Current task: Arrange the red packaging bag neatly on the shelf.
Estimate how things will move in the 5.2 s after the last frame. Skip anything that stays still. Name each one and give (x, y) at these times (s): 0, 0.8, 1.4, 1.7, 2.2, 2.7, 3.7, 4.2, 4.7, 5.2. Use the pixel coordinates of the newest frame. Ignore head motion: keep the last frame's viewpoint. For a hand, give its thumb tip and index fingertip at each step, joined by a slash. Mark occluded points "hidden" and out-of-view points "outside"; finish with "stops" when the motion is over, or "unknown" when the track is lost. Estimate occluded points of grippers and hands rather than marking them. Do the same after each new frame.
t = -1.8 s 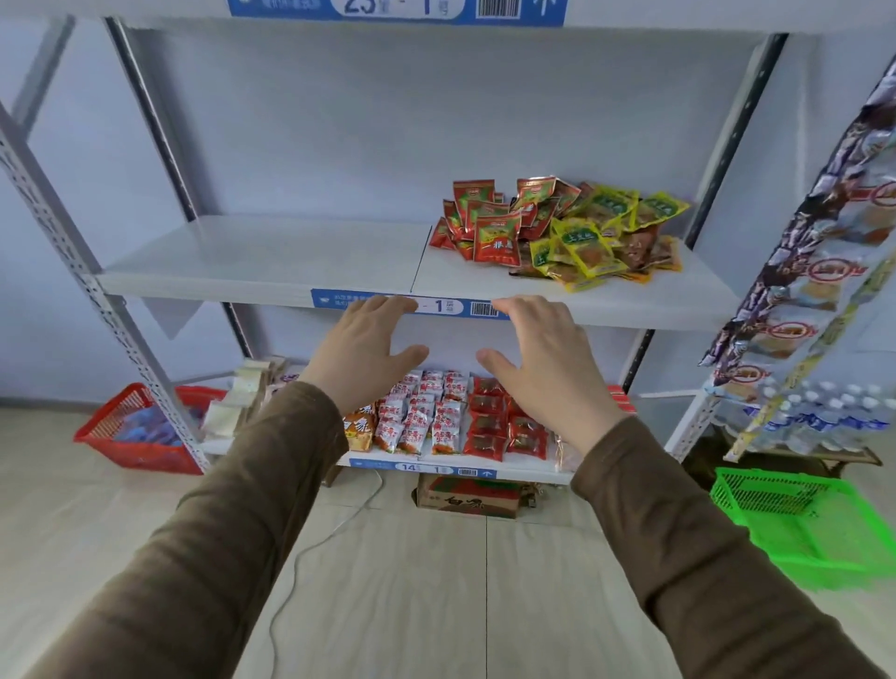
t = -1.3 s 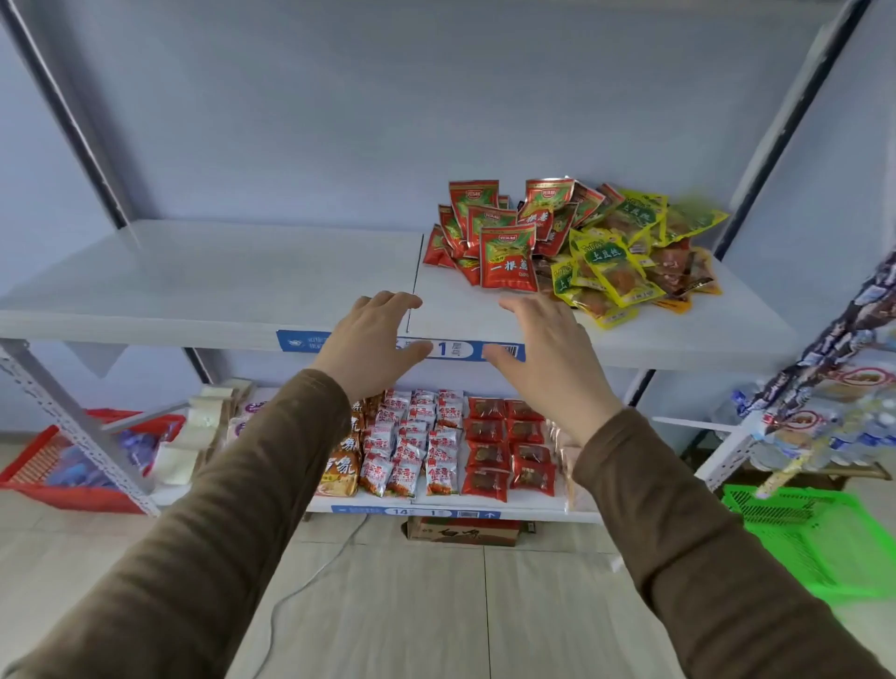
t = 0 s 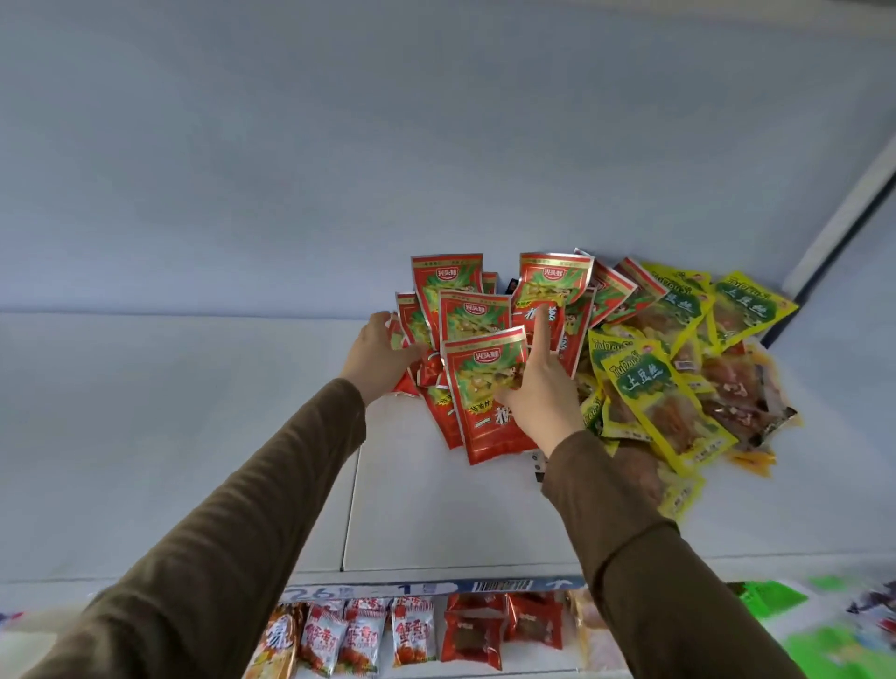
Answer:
bunch of red snack bags: (479, 378) (477, 339) (465, 336) (424, 315) (327, 340) (317, 348) (309, 344) (305, 344) (271, 352) (27, 387)
left hand: (425, 339)/(394, 316) (428, 293)/(427, 316) (486, 321)/(465, 311) (426, 315)/(421, 303) (322, 331)/(325, 329) (314, 343)/(312, 336) (305, 339)/(299, 334) (299, 336)/(291, 329) (225, 314)/(239, 329) (53, 377)/(30, 353)
right hand: (500, 391)/(548, 304) (523, 305)/(534, 284) (492, 321)/(494, 306) (505, 293)/(499, 287) (434, 323)/(463, 296) (425, 334)/(492, 283) (410, 323)/(433, 326) (461, 231)/(457, 222) (320, 298)/(320, 293) (97, 326)/(104, 321)

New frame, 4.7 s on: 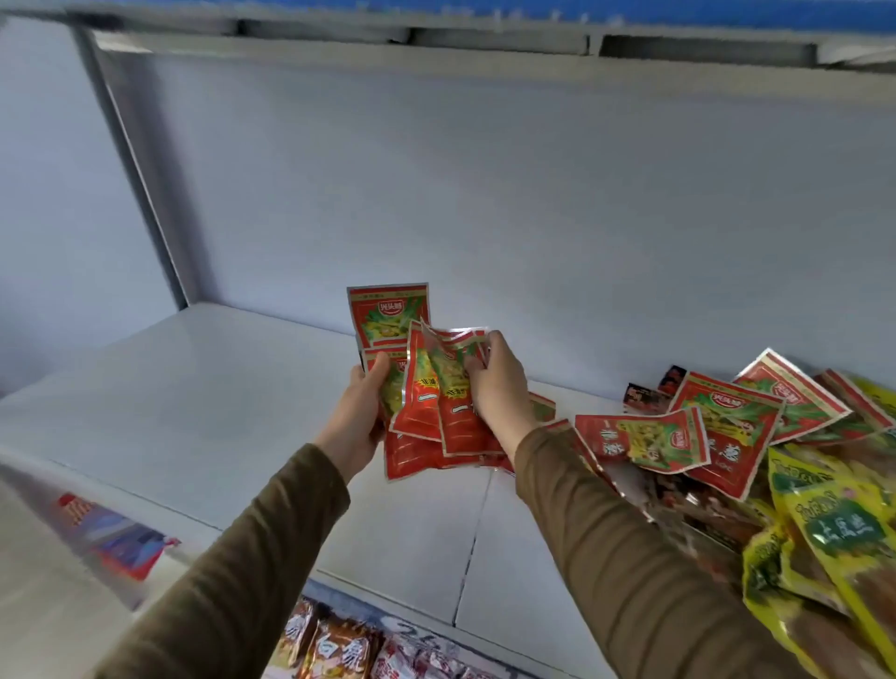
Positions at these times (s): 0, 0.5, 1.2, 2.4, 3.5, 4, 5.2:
bunch of red snack bags: (423, 392) (335, 391) (260, 350) (250, 345) (220, 340) (199, 300) (199, 300)
bunch of red snack bags: (735, 427) (735, 427) (735, 427) (735, 427) (735, 427) (735, 427) (591, 470)
left hand: (394, 350)/(397, 364) (264, 373)/(252, 350) (175, 321)/(184, 322) (151, 305)/(136, 282) (167, 317)/(172, 280) (335, 394)/(344, 349) (563, 461)/(523, 370)
right hand: (470, 350)/(471, 346) (299, 339)/(304, 336) (184, 314)/(199, 325) (151, 298)/(192, 298) (185, 327)/(221, 303) (352, 400)/(378, 366) (576, 477)/(637, 421)

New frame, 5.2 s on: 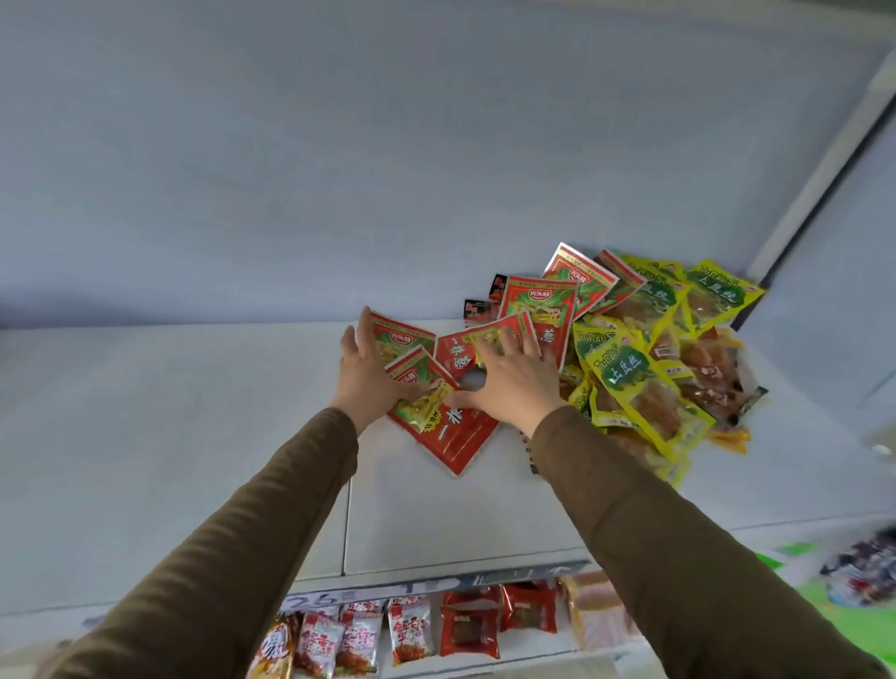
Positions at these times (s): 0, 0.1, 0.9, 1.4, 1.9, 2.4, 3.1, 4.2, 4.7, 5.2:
bunch of red snack bags: (455, 385) (451, 383) (411, 384) (420, 349) (418, 319) (421, 321) (446, 326) (421, 329) (462, 327) (439, 324)
left hand: (428, 385)/(369, 310) (429, 380)/(364, 311) (408, 359)/(394, 364) (401, 339)/(395, 346) (396, 288)/(433, 310) (439, 318)/(427, 321) (464, 325)/(456, 331) (434, 334)/(422, 337) (387, 291)/(446, 314) (449, 312)/(417, 297)
right hand: (441, 395)/(481, 330) (448, 391)/(484, 332) (458, 359)/(471, 328) (485, 270)/(480, 283) (459, 313)/(474, 321) (577, 258)/(640, 242) (532, 279)/(597, 272) (567, 213)/(572, 210) (476, 299)/(471, 297) (458, 289)/(464, 289)

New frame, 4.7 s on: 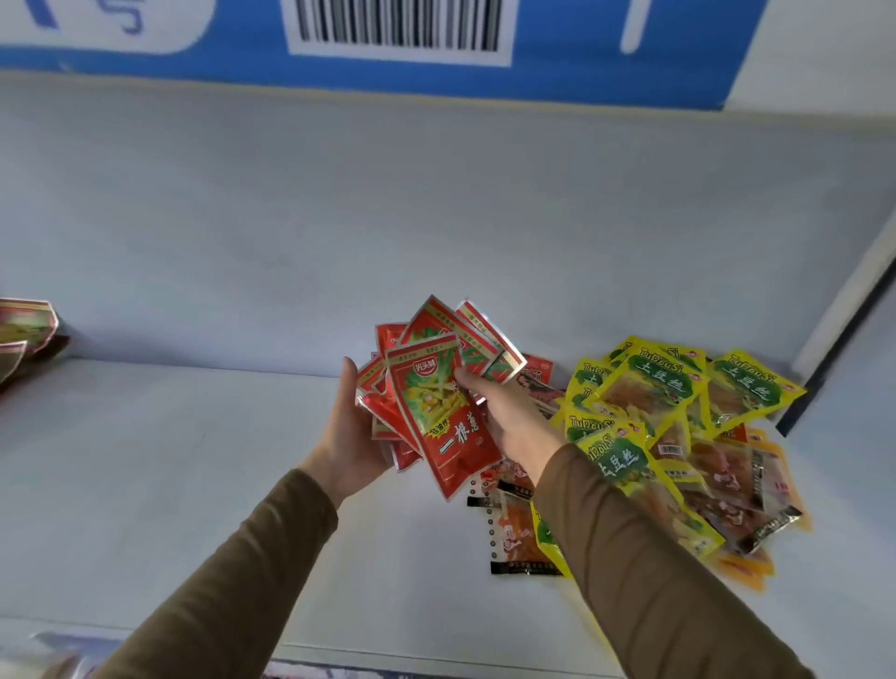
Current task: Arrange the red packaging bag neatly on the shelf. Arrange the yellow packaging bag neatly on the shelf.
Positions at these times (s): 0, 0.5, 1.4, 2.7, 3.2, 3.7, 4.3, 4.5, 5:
bunch of red snack bags: (441, 399) (413, 396) (72, 409) (64, 411) (46, 405) (18, 403) outside stops
left hand: (357, 360)/(421, 385) (412, 385)/(391, 368) (43, 394)/(4, 375) (46, 386)/(30, 392) (39, 379)/(22, 352) (16, 376)/(15, 352) (158, 401)/(164, 367) (255, 419)/(262, 383) (443, 456)/(442, 419)
right hand: (449, 374)/(452, 371) (430, 363)/(436, 364) (114, 370)/(120, 373) (68, 351)/(92, 351) (58, 356)/(133, 357) (37, 387)/(58, 384) (195, 408)/(218, 381) (282, 422)/(299, 393) (450, 455)/(460, 423)

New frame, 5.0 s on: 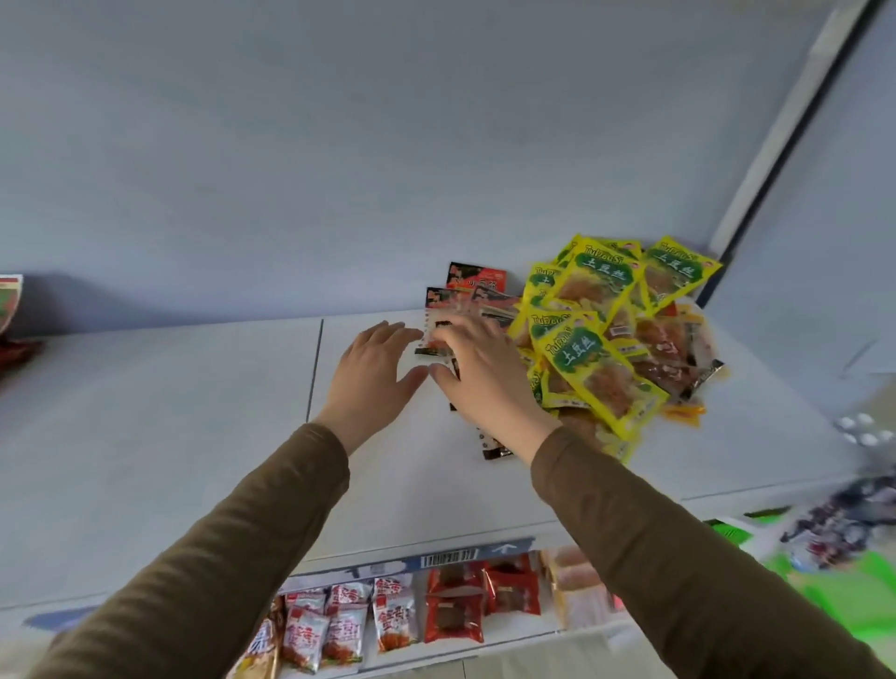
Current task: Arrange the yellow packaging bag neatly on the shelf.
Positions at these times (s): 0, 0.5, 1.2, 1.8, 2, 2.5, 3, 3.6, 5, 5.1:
bunch of yellow snack bags: (596, 375) (579, 375) (576, 358) (560, 356) (539, 344) (543, 338) (519, 325) (568, 297) (360, 321) (284, 336)
left hand: (425, 367)/(417, 334) (548, 417)/(510, 351) (556, 288)/(570, 328) (572, 336)/(571, 325) (543, 325)/(537, 315) (535, 323)/(542, 320) (507, 311)/(512, 311) (536, 283)/(557, 291) (345, 320)/(344, 314) (273, 325)/(282, 324)
right hand: (433, 363)/(437, 333) (584, 352)/(579, 324) (608, 348)/(599, 328) (604, 337)/(586, 320) (643, 288)/(651, 269) (604, 266)/(653, 244) (643, 244)/(646, 230) (652, 230)/(612, 249) (351, 328)/(353, 318) (286, 346)/(288, 335)

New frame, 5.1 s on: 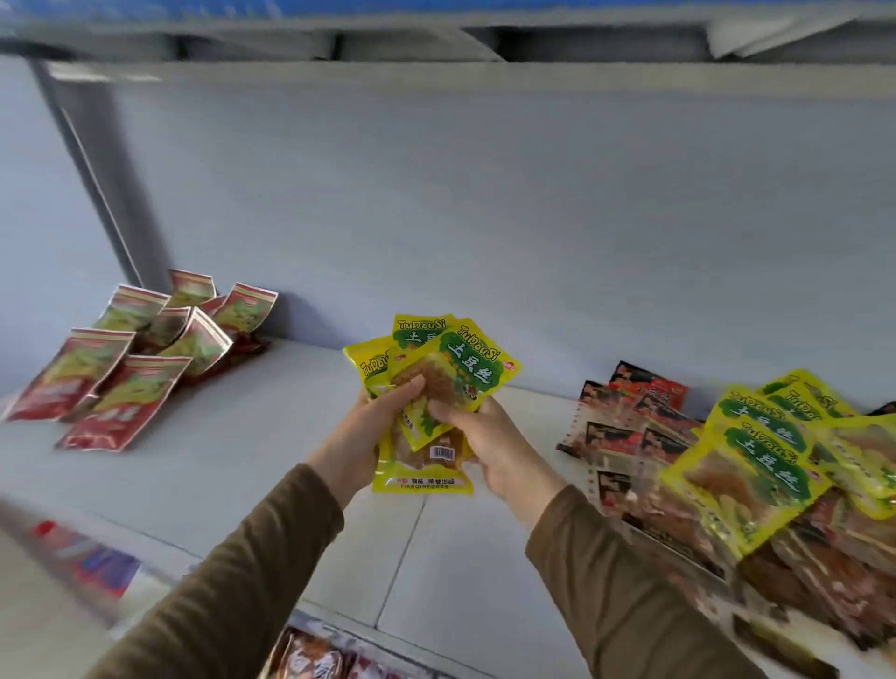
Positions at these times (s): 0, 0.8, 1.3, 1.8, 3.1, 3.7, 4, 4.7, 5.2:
bunch of yellow snack bags: (428, 399) (226, 367) (227, 363) (216, 364) (400, 381) hidden hidden hidden hidden
small bunch of yellow snack bags: (745, 469) (745, 469) (745, 469) (745, 469) (745, 469) (722, 469) (725, 461) (737, 455) (725, 426)
pair of yellow snack bags: (861, 459) (861, 459) (861, 459) (861, 459) (861, 459) (833, 445) (811, 446) (794, 439) (812, 434)
left hand: (422, 384)/(431, 382) (251, 360)/(234, 346) (261, 353)/(244, 327) (246, 355)/(243, 329) (731, 510)/(726, 452) (758, 485)/(729, 402) (778, 479)/(733, 382) (794, 454)/(779, 432) (770, 409)/(759, 393)
right hand: (427, 406)/(432, 395) (266, 364)/(294, 358) (274, 372)/(332, 353) (264, 356)/(281, 345) (800, 520)/(806, 475) outside outside outside outside

